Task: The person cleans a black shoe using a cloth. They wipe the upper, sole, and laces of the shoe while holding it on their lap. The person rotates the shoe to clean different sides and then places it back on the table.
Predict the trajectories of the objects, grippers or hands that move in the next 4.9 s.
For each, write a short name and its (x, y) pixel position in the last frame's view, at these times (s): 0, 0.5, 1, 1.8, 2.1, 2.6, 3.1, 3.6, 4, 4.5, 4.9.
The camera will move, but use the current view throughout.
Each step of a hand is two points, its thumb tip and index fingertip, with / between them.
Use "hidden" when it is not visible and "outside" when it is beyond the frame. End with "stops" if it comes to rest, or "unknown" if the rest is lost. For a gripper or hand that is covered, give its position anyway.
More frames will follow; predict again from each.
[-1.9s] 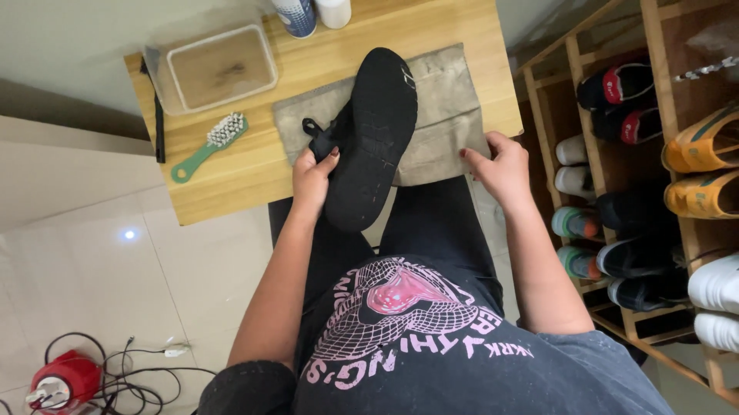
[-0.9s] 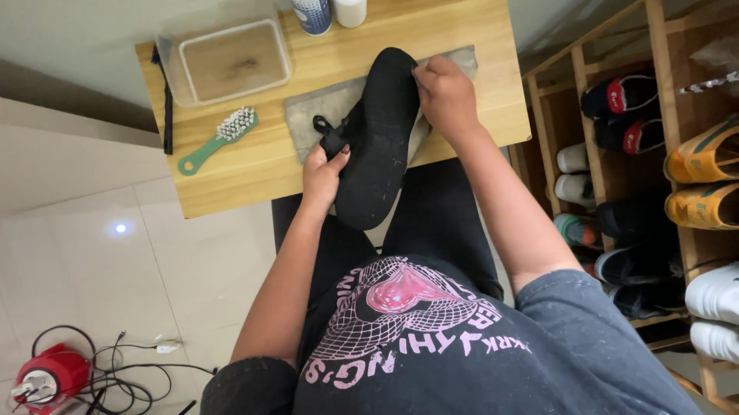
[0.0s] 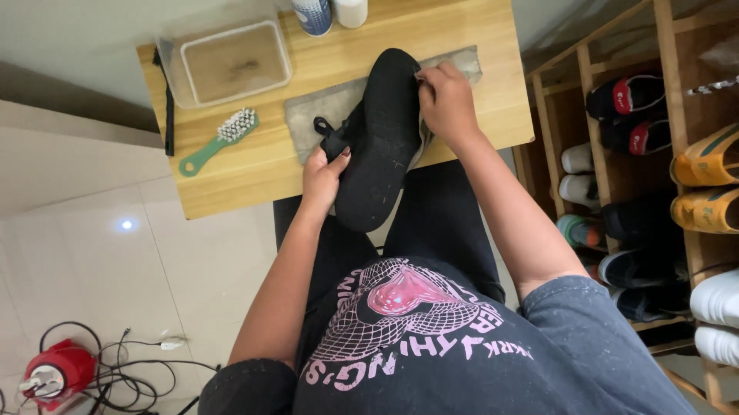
black lace-up shoe: (378, 138) (380, 137) (378, 137) (380, 136) (378, 136) (380, 137) (380, 136) (378, 136) (378, 139) (366, 159) (369, 161)
grey-beige cloth: (421, 108) (428, 105) (426, 107) (429, 107) (431, 105) (430, 107) (430, 107) (431, 103) (436, 93) stops
left hand: (348, 151)/(349, 143) (347, 150)/(348, 141) (346, 149)/(346, 139) (347, 148)/(348, 140) (346, 148)/(348, 140) (349, 151)/(348, 141) (350, 151)/(349, 140) (350, 150)/(348, 141) (349, 150)/(348, 141) (336, 161)/(333, 156) (336, 157)/(333, 150)
right hand: (426, 82)/(416, 73) (442, 98)/(426, 86) (430, 81)/(418, 74) (441, 100)/(425, 93) (447, 89)/(430, 78) (442, 98)/(425, 90) (434, 96)/(421, 93) (445, 94)/(432, 87) (438, 121)/(424, 113) (462, 112)/(458, 102) (449, 132)/(436, 126)

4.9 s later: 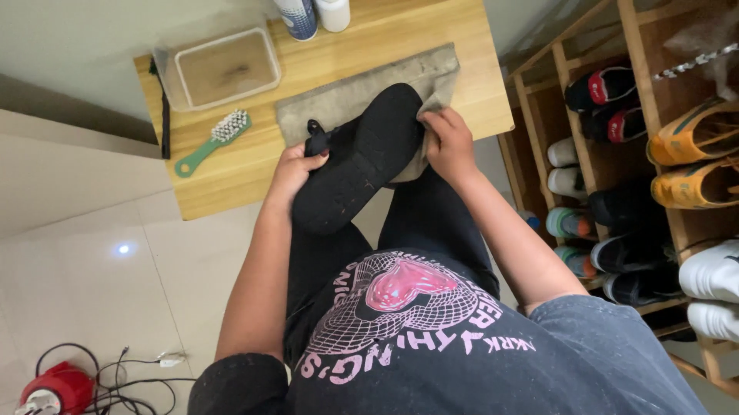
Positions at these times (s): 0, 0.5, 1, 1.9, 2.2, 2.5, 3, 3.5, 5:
right hand: (432, 123)/(420, 117) (441, 141)/(428, 126) (428, 123)/(419, 117) (443, 116)/(436, 105) (432, 121)/(418, 113) (427, 110)/(418, 102) (441, 114)/(429, 110) (432, 123)/(419, 115) (434, 130)/(419, 123)

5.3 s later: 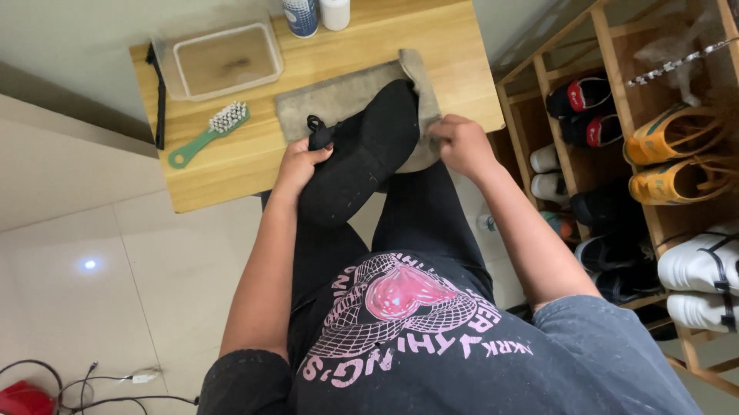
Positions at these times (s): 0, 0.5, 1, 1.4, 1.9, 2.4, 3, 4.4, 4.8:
right hand: (444, 135)/(427, 130) (428, 131)/(417, 121) (439, 132)/(426, 125) (428, 135)/(416, 128) (428, 140)/(417, 131) (432, 142)/(420, 136) (439, 135)/(423, 131) (436, 130)/(419, 125) (433, 145)/(420, 147)

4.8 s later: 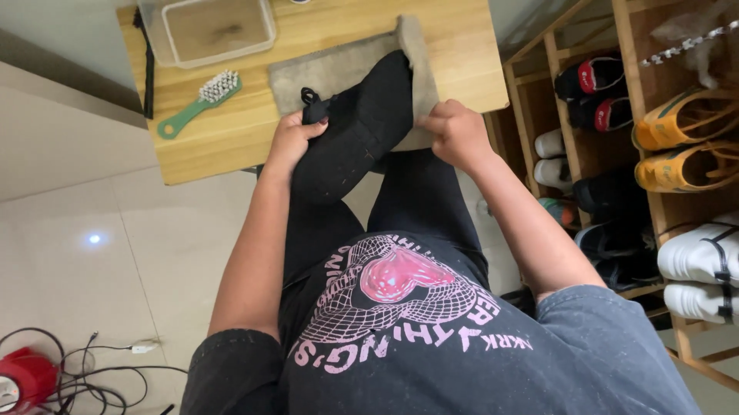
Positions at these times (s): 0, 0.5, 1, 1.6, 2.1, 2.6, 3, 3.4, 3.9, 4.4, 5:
black lace-up shoe: (354, 127) (354, 126) (374, 96) (354, 99) (341, 104) (344, 108) (353, 116) (352, 97) (354, 112) (345, 119) (336, 92)
grey-beige cloth: (423, 85) (426, 90) (407, 116) (405, 125) (419, 67) (430, 71) (423, 51) (440, 82) (431, 88) (418, 56) (421, 69)
left hand: (325, 124)/(323, 118) (322, 124)/(320, 116) (346, 126)/(326, 127) (326, 148)/(328, 144) (361, 135)/(348, 151) (367, 149)/(365, 150) (360, 138)/(346, 128) (344, 112)/(350, 108) (384, 159)/(371, 156) (381, 155)/(369, 163) (352, 117)/(343, 113)
right hand: (436, 124)/(421, 126) (440, 115)/(428, 115) (442, 102)/(433, 91) (457, 97)/(453, 87) (406, 103)/(398, 89) (442, 96)/(432, 97) (469, 96)/(460, 97) (480, 83)/(472, 80) (428, 94)/(442, 84) (408, 101)/(401, 90) (428, 84)/(425, 80)

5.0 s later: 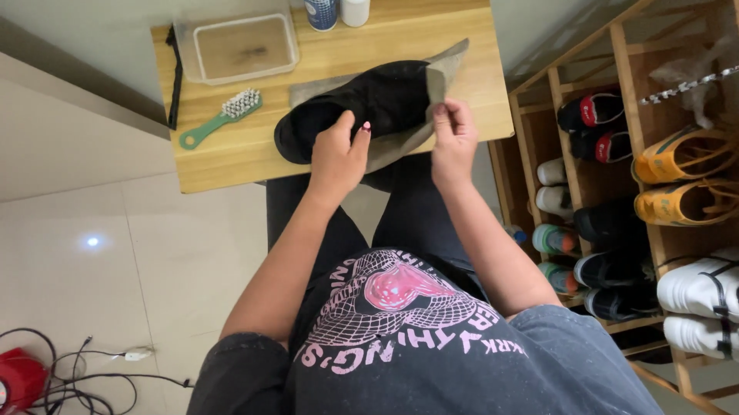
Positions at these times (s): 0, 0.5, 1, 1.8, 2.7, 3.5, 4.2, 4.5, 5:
grey-beige cloth: (434, 92) (430, 98) (419, 94) (447, 103) (431, 106) (423, 113) (399, 109) (402, 105) (410, 109)
left hand: (370, 132)/(360, 129) (363, 126)/(364, 109) (365, 134)/(378, 135) (366, 138)/(374, 141) (373, 139)/(379, 142) (325, 96)/(325, 93) stops
right hand: (440, 106)/(437, 103) (437, 97)/(435, 91) (399, 123)/(391, 117) (495, 98)/(487, 101) (449, 131)/(445, 107) (486, 128)/(477, 133) (406, 98)/(407, 96) (413, 78)/(414, 79) (443, 74)/(439, 75)

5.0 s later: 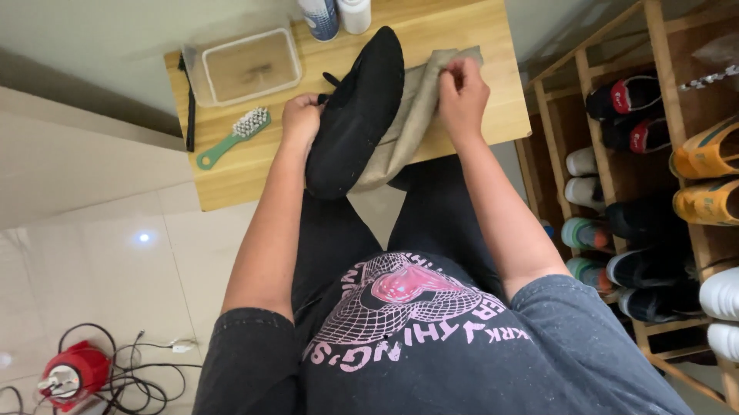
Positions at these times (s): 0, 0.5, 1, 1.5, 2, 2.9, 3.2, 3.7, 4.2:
grey-beige cloth: (416, 111) (403, 115) (408, 116) (410, 115) (417, 113) (440, 119) (434, 121) (429, 119) (425, 114)
left hand: (329, 103)/(329, 104) (328, 104)/(329, 102) (328, 106)/(329, 103) (327, 109)/(332, 104) (329, 105)/(331, 100) (328, 102)/(328, 100) (322, 98)/(321, 100) (318, 130)/(305, 116) (336, 150)/(324, 119)
right hand: (449, 73)/(444, 74) (414, 76)/(401, 69) (420, 94)/(407, 91) (426, 78)/(416, 72) (441, 96)/(429, 90) (435, 170)/(438, 166) (447, 161)/(446, 162) (396, 174)/(391, 170) (378, 146)/(390, 168)

